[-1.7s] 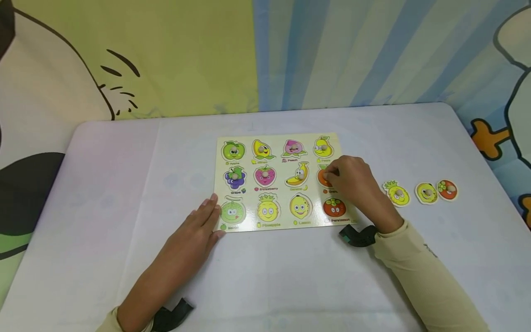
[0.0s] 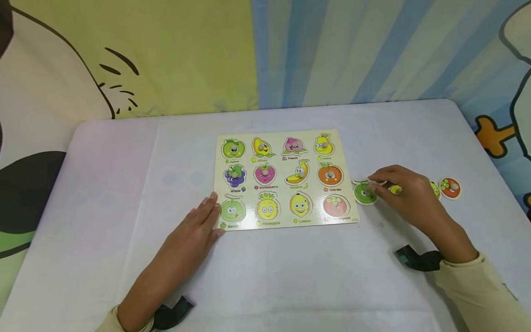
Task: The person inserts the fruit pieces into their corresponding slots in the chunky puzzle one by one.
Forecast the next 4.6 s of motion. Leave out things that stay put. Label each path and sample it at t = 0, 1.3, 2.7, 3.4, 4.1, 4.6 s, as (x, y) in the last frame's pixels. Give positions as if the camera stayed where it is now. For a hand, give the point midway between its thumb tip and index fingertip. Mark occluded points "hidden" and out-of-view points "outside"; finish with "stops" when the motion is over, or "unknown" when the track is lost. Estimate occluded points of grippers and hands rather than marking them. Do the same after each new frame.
green melon puzzle piece: (365, 193) (364, 191) (294, 191) (261, 193) (231, 207) (230, 210)
right hand: (369, 186) (365, 194) (294, 193) (259, 195) (228, 206) (228, 211)

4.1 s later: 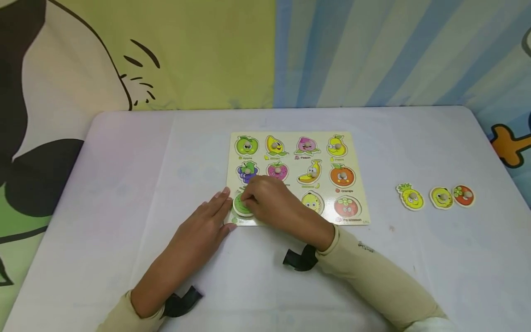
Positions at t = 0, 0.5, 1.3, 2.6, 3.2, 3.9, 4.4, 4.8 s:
right hand: (242, 201) (241, 206) (240, 205) (247, 193) (283, 184) (335, 183) (365, 188) (394, 193)

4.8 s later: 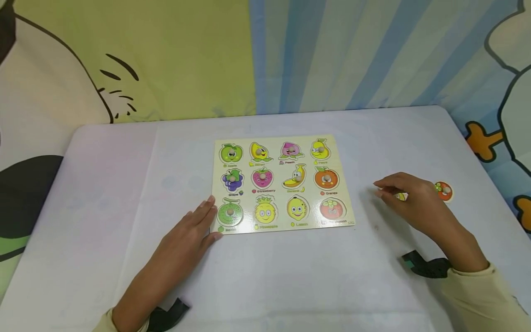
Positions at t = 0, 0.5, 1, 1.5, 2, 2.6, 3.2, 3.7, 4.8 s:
pineapple puzzle piece: (399, 196) (394, 195) (393, 196) (392, 194) (378, 190) (347, 189) (300, 196) (270, 206) (265, 210)
right hand: (377, 193) (393, 194) (391, 197) (391, 197) (376, 193) (343, 192) (296, 198) (266, 205) (260, 210)

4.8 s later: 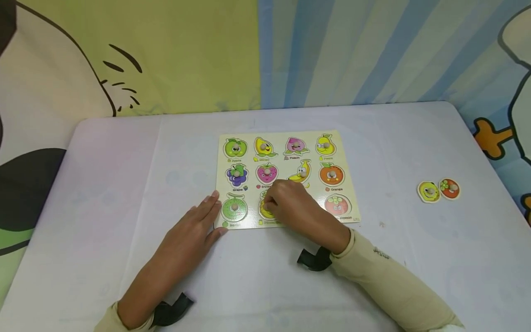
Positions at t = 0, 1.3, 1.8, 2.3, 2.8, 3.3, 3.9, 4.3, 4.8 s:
right hand: (265, 207) (264, 203) (270, 197) (317, 185) (358, 178) (407, 184) (436, 192) (433, 192) (430, 195)

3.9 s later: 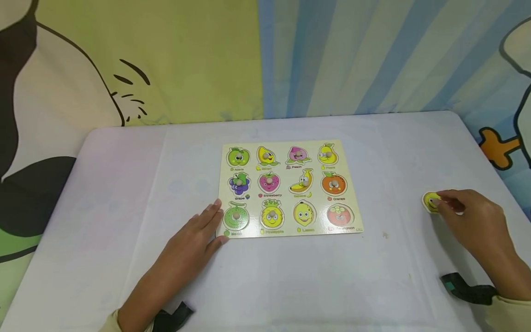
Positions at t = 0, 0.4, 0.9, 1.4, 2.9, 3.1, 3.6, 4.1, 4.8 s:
yellow lemon puzzle piece: (432, 202) (432, 201) (432, 201) (432, 201) (335, 198) (323, 204) (305, 210) stops
right hand: (441, 201) (438, 201) (435, 204) (432, 205) (335, 206) (321, 210) (302, 215) (300, 218) (300, 218)

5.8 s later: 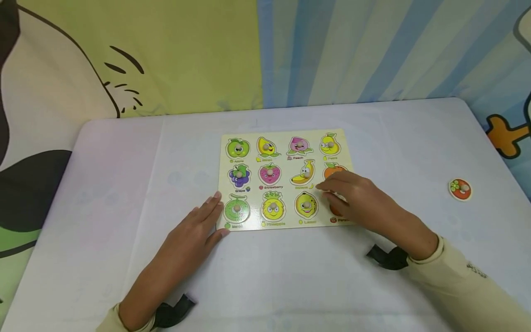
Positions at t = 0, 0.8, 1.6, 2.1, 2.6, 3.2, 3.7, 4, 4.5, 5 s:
red persimmon puzzle piece: (460, 189) (460, 189) (460, 189) (459, 188) (459, 188) (459, 187) (420, 181) (385, 186) (345, 206) (339, 204)
right hand: (320, 195) (391, 172) (463, 170) (464, 184) (463, 187) (468, 186) (426, 186) (390, 193) (347, 209) (342, 208)

